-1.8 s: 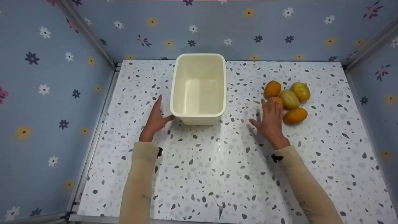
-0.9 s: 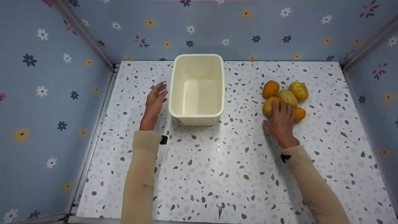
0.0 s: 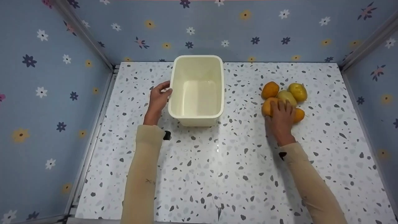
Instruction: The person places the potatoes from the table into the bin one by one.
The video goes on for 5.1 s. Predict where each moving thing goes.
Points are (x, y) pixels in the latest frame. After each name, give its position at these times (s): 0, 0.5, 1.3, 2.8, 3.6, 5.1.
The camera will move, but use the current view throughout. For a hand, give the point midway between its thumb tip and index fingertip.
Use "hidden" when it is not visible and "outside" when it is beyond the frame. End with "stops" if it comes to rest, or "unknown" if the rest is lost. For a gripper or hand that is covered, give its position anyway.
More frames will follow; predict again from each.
large orange potato: (271, 106) (270, 106) (270, 106) (265, 98) (248, 85) (222, 72)
right hand: (264, 105) (263, 105) (262, 105) (260, 98) (244, 86) (218, 73)

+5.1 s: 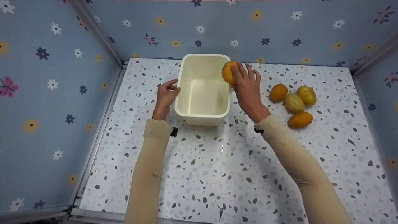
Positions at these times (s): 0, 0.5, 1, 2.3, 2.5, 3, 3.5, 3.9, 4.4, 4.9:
large orange potato: (231, 72) (223, 69) (215, 67) (205, 63) (203, 62) (202, 62) (203, 61) (199, 60) (196, 69) (197, 70)
right hand: (227, 73) (220, 69) (210, 67) (200, 62) (198, 62) (196, 61) (198, 59) (195, 59) (193, 69) (192, 71)

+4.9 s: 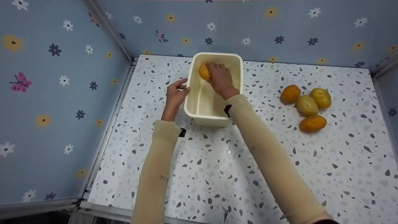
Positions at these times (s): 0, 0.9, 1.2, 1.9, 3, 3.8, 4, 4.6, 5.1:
large orange potato: (206, 71) (217, 89) (220, 95) stops
right hand: (202, 69) (205, 69) (204, 70) (212, 60) (273, 73) (282, 91) stops

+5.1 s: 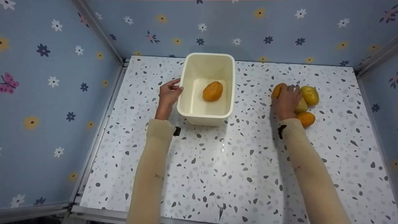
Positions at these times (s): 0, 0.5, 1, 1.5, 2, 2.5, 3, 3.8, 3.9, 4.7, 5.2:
small orange potato: (280, 91) (276, 86) (268, 76) (255, 70) (242, 67) (230, 67) (219, 65) (209, 63) (208, 63) (205, 66) (201, 70)
right hand: (273, 88) (270, 83) (261, 75) (249, 70) (236, 66) (224, 67) (213, 65) (203, 61) (202, 61) (199, 65) (196, 69)

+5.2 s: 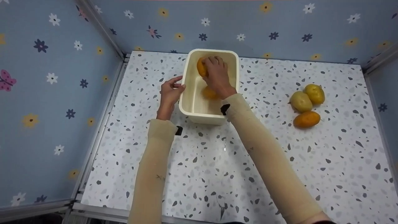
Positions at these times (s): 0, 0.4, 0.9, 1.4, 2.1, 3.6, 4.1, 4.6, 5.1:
small orange potato: (203, 67) (201, 69) (200, 87) stops
right hand: (198, 66) (196, 68) (198, 70) (199, 67) (215, 54) (283, 91) (291, 95) (293, 100) (294, 98)

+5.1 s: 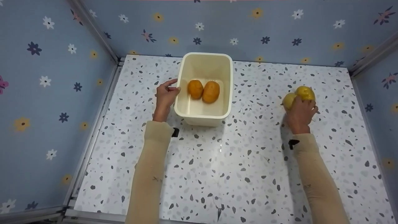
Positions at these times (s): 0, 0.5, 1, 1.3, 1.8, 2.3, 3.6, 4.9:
pale yellow-green potato: (292, 102) (292, 102) (292, 102) (289, 102) (286, 97) (279, 90) (252, 72) (214, 69)
right hand: (286, 100) (287, 98) (289, 98) (285, 100) (282, 95) (275, 89) (249, 72) (212, 69)

